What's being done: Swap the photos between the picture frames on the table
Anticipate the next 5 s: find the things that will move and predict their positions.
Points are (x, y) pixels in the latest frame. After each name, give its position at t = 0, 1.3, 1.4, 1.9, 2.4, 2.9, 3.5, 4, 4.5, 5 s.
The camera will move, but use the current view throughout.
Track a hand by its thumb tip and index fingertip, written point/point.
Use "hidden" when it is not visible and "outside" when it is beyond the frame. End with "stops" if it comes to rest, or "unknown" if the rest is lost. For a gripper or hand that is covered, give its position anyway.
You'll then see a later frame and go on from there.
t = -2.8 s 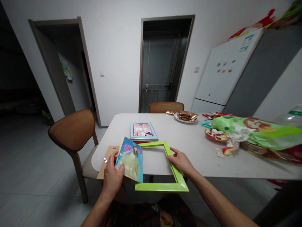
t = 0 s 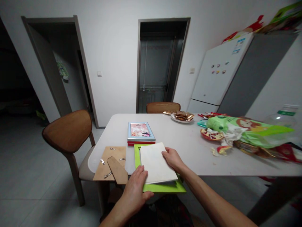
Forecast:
green picture frame: (157, 168) (153, 165) (153, 165) (153, 165) (153, 165) (154, 166) (154, 166) (154, 166) (153, 166) (151, 166)
brown backing board with stand: (112, 163) (111, 161) (112, 161) (148, 164) (154, 164) (156, 165) (156, 165) (156, 163) (153, 163) (149, 164)
left hand: (149, 194)/(148, 173) (105, 179)/(106, 166) (108, 177)/(108, 165) (148, 183)/(147, 170) (151, 183)/(149, 172) (154, 198)/(148, 174) (153, 195)/(148, 174) (152, 196)/(149, 175) (153, 197)/(149, 175) (153, 197)/(148, 179)
right hand: (162, 154)/(157, 150) (113, 179)/(114, 164) (118, 176)/(117, 161) (166, 177)/(158, 162) (166, 179)/(159, 167) (166, 162)/(161, 160) (165, 161)/(163, 164) (144, 165)/(143, 168) (146, 162)/(141, 163) (145, 147)/(147, 149)

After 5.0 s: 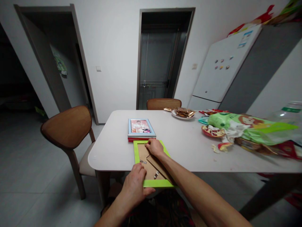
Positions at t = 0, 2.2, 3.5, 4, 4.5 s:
green picture frame: (152, 163) (211, 153) (184, 144) (183, 146) (183, 146)
photo of woman in yellow dress: hidden (205, 149) (181, 143) (182, 145) (182, 145)
light blue picture frame: (141, 127) (141, 127) (141, 127) (139, 132) (153, 148)
left hand: (153, 193)/(149, 175) (183, 156)/(176, 152) (163, 152)/(159, 144) (138, 139)/(138, 139) (157, 166)/(160, 153)
right hand: (145, 144)/(148, 146) (189, 161)/(183, 155) (174, 138)/(174, 135) (142, 144)/(142, 140) (167, 135)/(156, 135)

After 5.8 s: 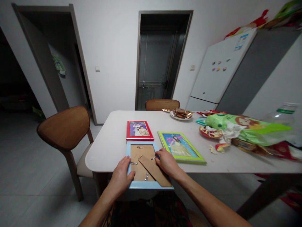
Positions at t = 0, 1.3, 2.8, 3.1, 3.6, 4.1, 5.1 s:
pink wedding photo: hidden hidden (145, 163) (147, 162) (142, 151) (124, 159) (130, 143)
brown backing board with stand: (146, 163) (143, 164) (110, 160) (112, 162) (106, 162) stops
left hand: (132, 171)/(130, 159) (131, 170)/(131, 159) (102, 159)/(103, 154) (106, 160)/(103, 150) (147, 167)/(150, 152) (112, 166)/(110, 159) (124, 161)/(126, 148)
right hand: (157, 157)/(155, 157) (148, 179)/(143, 178) (159, 162)/(158, 153) (162, 158)/(160, 147) (156, 152)/(159, 140) (160, 157)/(159, 151) (134, 146)/(136, 135)

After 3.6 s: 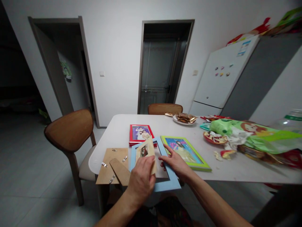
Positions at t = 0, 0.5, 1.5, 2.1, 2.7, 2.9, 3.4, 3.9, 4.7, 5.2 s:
pink wedding photo: (146, 155) (128, 163) (134, 147) (155, 166) (150, 166) (149, 166) (149, 165) (150, 165) hidden hidden
brown backing board with stand: (114, 166) (114, 166) (114, 166) (114, 166) (114, 166) (114, 166) (115, 164) (115, 156) (150, 166) (150, 166)
left hand: (151, 172)/(154, 156) (116, 169)/(114, 162) (128, 164)/(130, 152) (139, 172)/(137, 161) (146, 186)/(146, 173) (146, 187)/(147, 175) (115, 185)/(117, 166) (115, 177)/(114, 164) (144, 184)/(144, 177) (147, 196)/(143, 176)
right hand: (160, 157)/(163, 144) (163, 162)/(163, 156) (139, 150)/(140, 139) (160, 156)/(155, 149) (156, 156)/(154, 152) (154, 158)/(155, 157) (138, 164)/(137, 160) (127, 174)/(123, 164) (162, 182)/(155, 173) (156, 163)/(157, 165)

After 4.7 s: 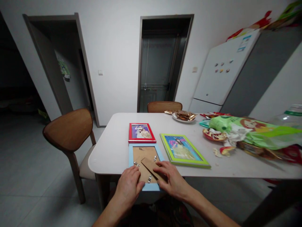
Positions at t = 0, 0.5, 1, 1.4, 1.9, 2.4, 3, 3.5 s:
left hand: (143, 183)/(143, 175) (146, 195)/(142, 174) (146, 194)/(142, 174) (146, 195)/(144, 174) (146, 196)/(142, 178) (145, 196)/(141, 182) (144, 196)/(141, 185) (150, 192)/(151, 181)
right hand: (161, 180)/(153, 171) (155, 161)/(156, 163) (148, 164)/(144, 163) (139, 169)/(138, 171) (141, 148)/(144, 151) (143, 150)/(143, 152) (154, 189)/(148, 185) (173, 163)/(170, 157)

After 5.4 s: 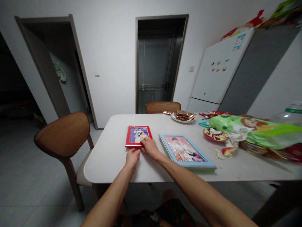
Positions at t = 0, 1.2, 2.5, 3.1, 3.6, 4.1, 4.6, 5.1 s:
red picture frame: (139, 136) (148, 174) (145, 172) (145, 172) (145, 173) (146, 174) (148, 184) (148, 172)
brown backing board with stand: hidden (148, 172) (144, 170) (145, 170) (145, 171) (145, 171) (131, 165) (111, 170)
left hand: (142, 149)/(140, 149) (153, 207)/(155, 190) (146, 207)/(141, 188) (145, 208)/(141, 187) (145, 209)/(141, 191) (146, 207)/(141, 187) (122, 168)/(119, 158) (103, 170)/(103, 162)
right hand: (141, 148)/(141, 145) (162, 170)/(158, 159) (146, 188)/(143, 188) (134, 163)/(134, 164) (139, 160)/(138, 156) (148, 175)/(144, 165) (142, 168)/(139, 157) (163, 172)/(161, 163)

